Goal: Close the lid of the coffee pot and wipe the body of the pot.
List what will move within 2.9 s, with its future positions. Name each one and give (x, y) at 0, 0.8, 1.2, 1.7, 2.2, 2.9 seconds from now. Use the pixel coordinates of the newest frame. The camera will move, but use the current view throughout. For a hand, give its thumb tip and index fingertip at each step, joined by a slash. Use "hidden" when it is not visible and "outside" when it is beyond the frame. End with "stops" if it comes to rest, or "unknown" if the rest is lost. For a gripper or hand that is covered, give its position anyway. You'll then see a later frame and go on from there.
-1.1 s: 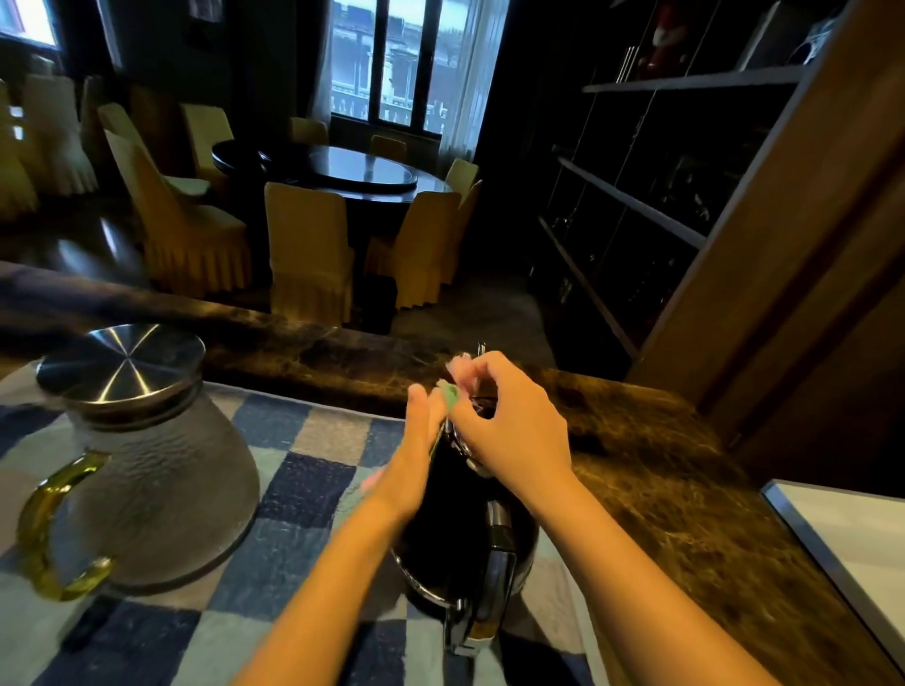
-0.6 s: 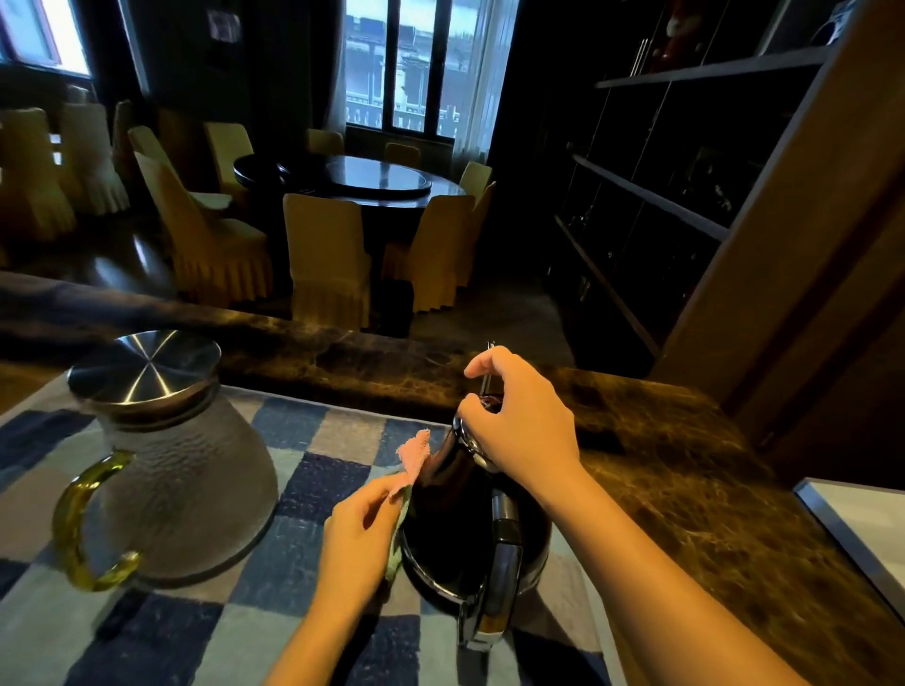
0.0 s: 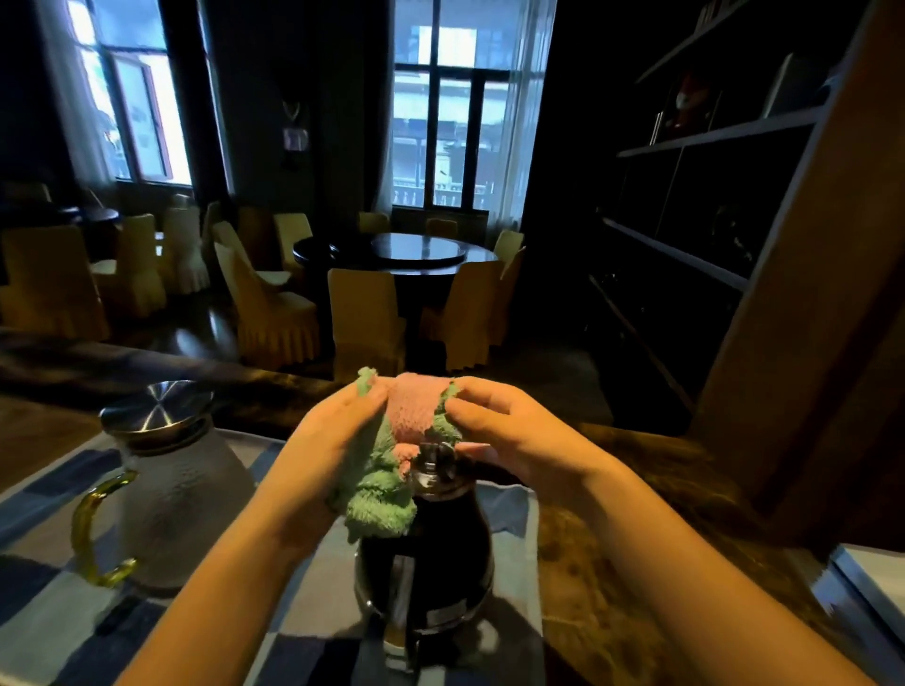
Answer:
green and pink cleaning cloth: (396, 450) (819, 513) (804, 617) (726, 540) outside (695, 683)
left hand: (397, 394)/(429, 397) (749, 511)/(695, 470) (781, 528)/(777, 529) (690, 531)/(678, 550) (633, 642)/(624, 660) outside/(646, 602)
right hand: (438, 407)/(419, 398) (826, 375)/(828, 399) (801, 479)/(810, 493) (787, 546)/(780, 540) (738, 643)/(727, 637) (714, 659)/(681, 585)

